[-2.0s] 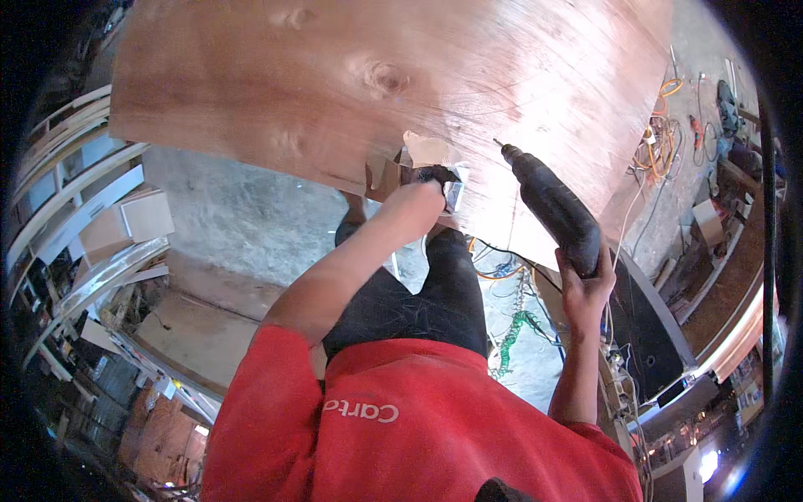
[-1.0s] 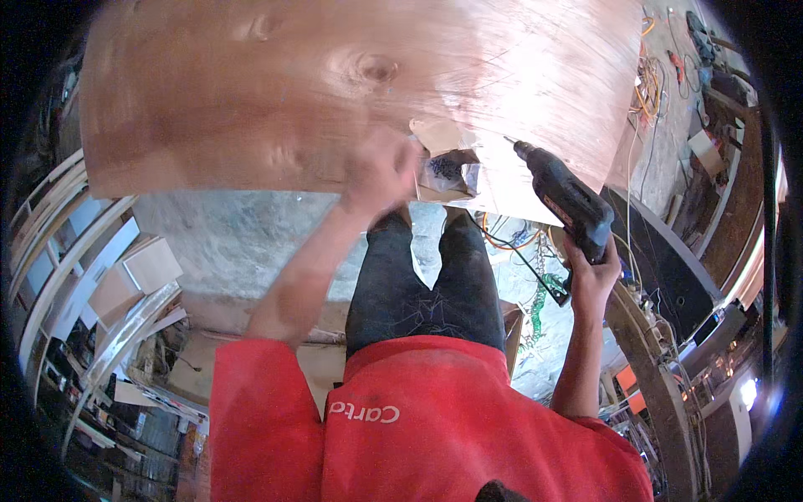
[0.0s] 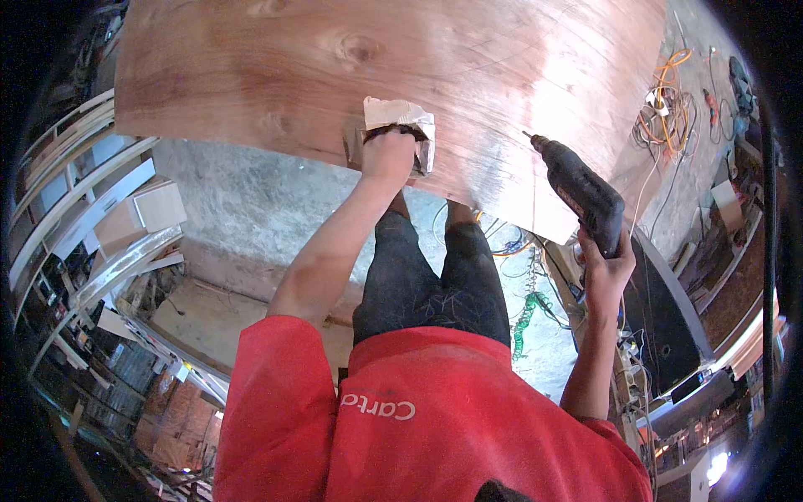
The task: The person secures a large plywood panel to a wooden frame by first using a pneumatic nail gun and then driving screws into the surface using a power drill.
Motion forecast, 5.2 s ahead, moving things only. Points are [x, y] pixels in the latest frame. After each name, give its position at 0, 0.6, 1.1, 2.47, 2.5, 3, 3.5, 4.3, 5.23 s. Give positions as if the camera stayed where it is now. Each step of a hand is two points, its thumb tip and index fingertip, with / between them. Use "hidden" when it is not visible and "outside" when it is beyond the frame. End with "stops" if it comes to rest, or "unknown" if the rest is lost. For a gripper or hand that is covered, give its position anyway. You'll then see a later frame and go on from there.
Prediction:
black corded power drill: [583, 191] [565, 186] [541, 146] [516, 147] [516, 147] [516, 147] [536, 147] [538, 148] [572, 136]
left hand: [404, 149]/[402, 149] [412, 151]/[407, 144] [432, 185]/[436, 176] [321, 203]/[419, 165] [321, 209]/[421, 166] [423, 217]/[424, 206] [415, 157]/[412, 154] [407, 154]/[406, 155] [494, 139]/[492, 126]
right hand: [582, 235]/[601, 214] [568, 228]/[585, 211] [556, 174]/[549, 171] [423, 242]/[423, 233] [423, 241]/[423, 234] [474, 212]/[474, 192] [537, 170]/[561, 167] [534, 173]/[556, 169] [593, 180]/[591, 182]

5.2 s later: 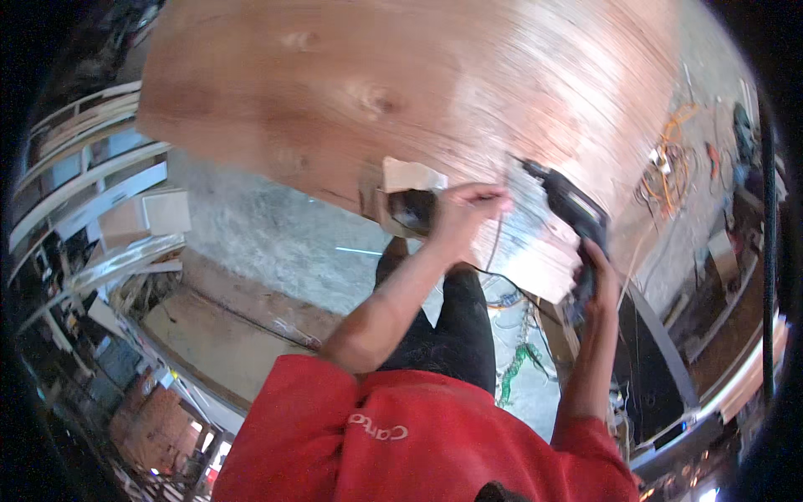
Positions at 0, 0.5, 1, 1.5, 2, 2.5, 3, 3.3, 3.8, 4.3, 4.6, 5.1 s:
black corded power drill: [575, 208] [643, 236] [606, 220] [587, 200] [559, 169] [542, 157] [539, 151] [531, 138] [523, 133] [522, 129] [515, 129] [549, 183]
small black screw: [487, 198] [506, 172] [521, 150] [517, 147] [504, 135] [503, 133] [506, 132] [503, 128] [481, 116] [481, 117] [479, 117] hidden
left hand: [503, 208]/[503, 195] [525, 167]/[527, 165] [511, 141]/[513, 142] [511, 142]/[515, 140] [498, 130]/[505, 126] [493, 128]/[502, 124] [497, 128]/[506, 122] [499, 132]/[504, 128] [488, 246]/[493, 242] [430, 230]/[435, 220] [436, 221]/[435, 223] [434, 205]/[428, 202]
right hand: [590, 247]/[588, 248] [629, 290]/[634, 268] [591, 267]/[600, 252] [583, 249]/[592, 231] [571, 222]/[585, 181] [564, 209]/[576, 171] [565, 202]/[578, 165] [565, 184]/[572, 149] [564, 172]/[566, 144] [566, 164]/[567, 138] [562, 159]/[560, 132] [571, 235]/[591, 199]

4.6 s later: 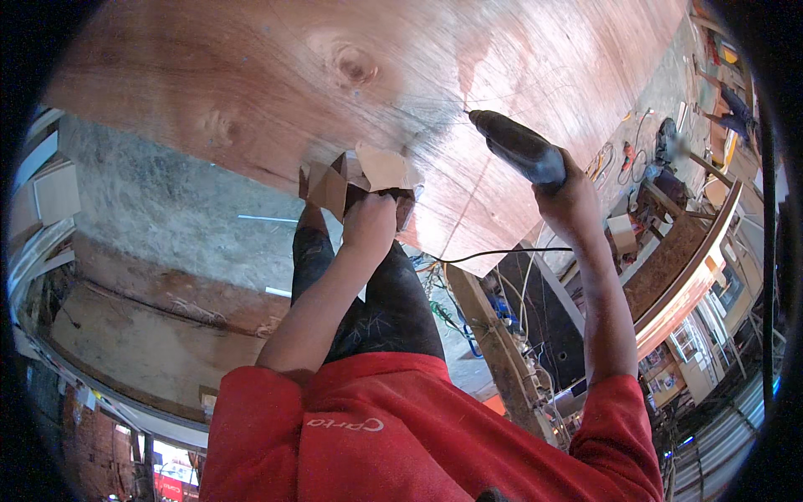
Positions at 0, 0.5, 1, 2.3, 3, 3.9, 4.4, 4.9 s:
black corded power drill: [522, 149] [535, 203] [532, 238] [521, 289] [542, 297] [610, 347] [588, 318] [608, 256]
small cardboard box of screws: [378, 186] [374, 181] [363, 176] [368, 188] [348, 163] [376, 188] stops
small black screw: hidden hidden hidden hidden hidden hidden [539, 204] [562, 168]
left hand: [386, 208]/[383, 208] [381, 187]/[374, 183] [366, 182]/[361, 179] [444, 127]/[450, 105] [364, 168]/[360, 158] [426, 213]/[428, 206] [537, 193]/[538, 191] [559, 163]/[560, 161]
right hand: [544, 178]/[546, 151] [535, 243]/[555, 212] [529, 274]/[549, 248] [508, 318]/[519, 305] [533, 326]/[545, 308] [590, 374]/[596, 361] [572, 351]/[579, 335] [599, 285]/[606, 267]

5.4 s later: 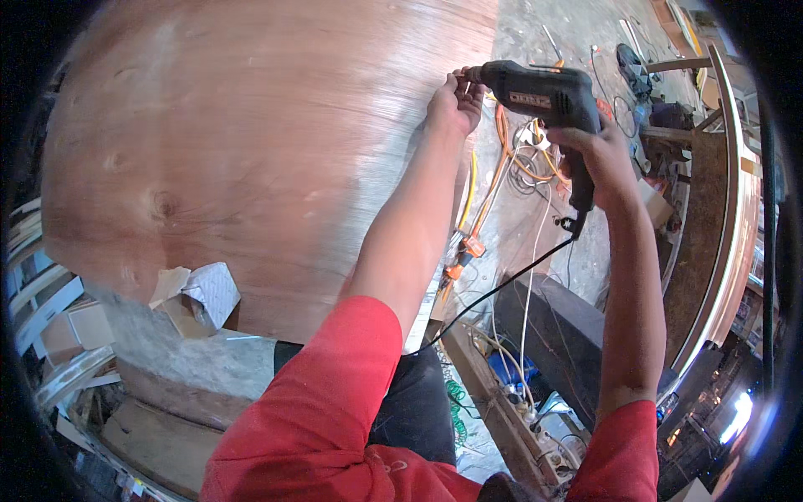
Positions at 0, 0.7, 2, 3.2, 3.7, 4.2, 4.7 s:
black corded power drill: [542, 94] [534, 71] [508, 49] [493, 44] [567, 152] [526, 193] [550, 222]
left hand: [445, 75]/[457, 70] [454, 77]/[459, 70] [250, 297]/[255, 289] [218, 297]/[208, 282] [212, 297]/[205, 288] [194, 307]/[190, 298] [345, 177]/[345, 137]
right hand: [556, 135]/[562, 123] [547, 104]/[552, 93] [534, 76]/[529, 54] [524, 67]/[510, 43] [569, 197]/[578, 175] [529, 238]/[540, 210] [549, 262]/[559, 247]

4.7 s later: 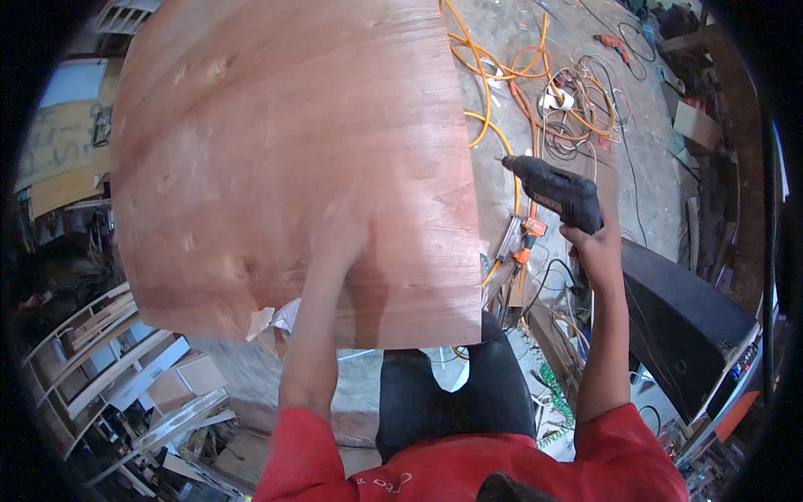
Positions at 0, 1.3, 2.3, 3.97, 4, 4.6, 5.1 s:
black corded power drill: [557, 191] [551, 298] [518, 361] [498, 335] [497, 336] [501, 310] [499, 312]
small black screw: hidden [379, 271] [461, 286] [468, 270] [467, 272] [469, 249] [462, 249]
left hand: [365, 211]/[355, 180] [386, 254]/[390, 244] [457, 276]/[459, 271] [465, 265]/[476, 267] [464, 268]/[476, 270] [465, 245]/[475, 244] [461, 247]/[469, 249]
right hand: [564, 231]/[577, 212] [544, 338]/[556, 324] [515, 402]/[538, 373] [507, 381]/[526, 335] [505, 384]/[524, 338] [507, 353]/[527, 307] [506, 349]/[525, 308]

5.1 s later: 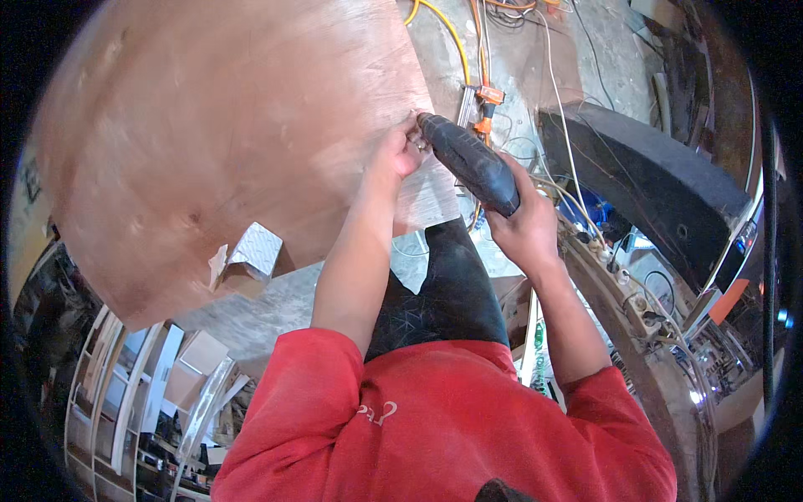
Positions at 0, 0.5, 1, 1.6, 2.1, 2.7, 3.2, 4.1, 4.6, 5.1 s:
black corded power drill: [473, 164] [472, 156] [474, 145] [468, 134] [457, 135] [467, 138] [537, 135] [478, 160] [478, 154] [491, 138]
small black screw: [414, 114] [420, 109] [405, 104] [399, 103] [395, 102] [405, 110] hidden hidden hidden hidden
left hand: [413, 112]/[422, 112] [418, 106]/[427, 104] [416, 173]/[423, 169] [407, 182]/[406, 142] [407, 183]/[406, 142] [412, 165]/[403, 129] [377, 169]/[369, 172] [265, 235]/[258, 233] [272, 241]/[262, 237] [259, 260]/[256, 263]
right hand: [492, 207]/[503, 154] [492, 201]/[503, 148] [501, 188]/[505, 137] [501, 175]/[497, 122] [498, 168]/[481, 116] [520, 169]/[491, 120] [559, 174]/[573, 134] [489, 205]/[512, 167] [490, 198]/[511, 164] [503, 178]/[521, 147]

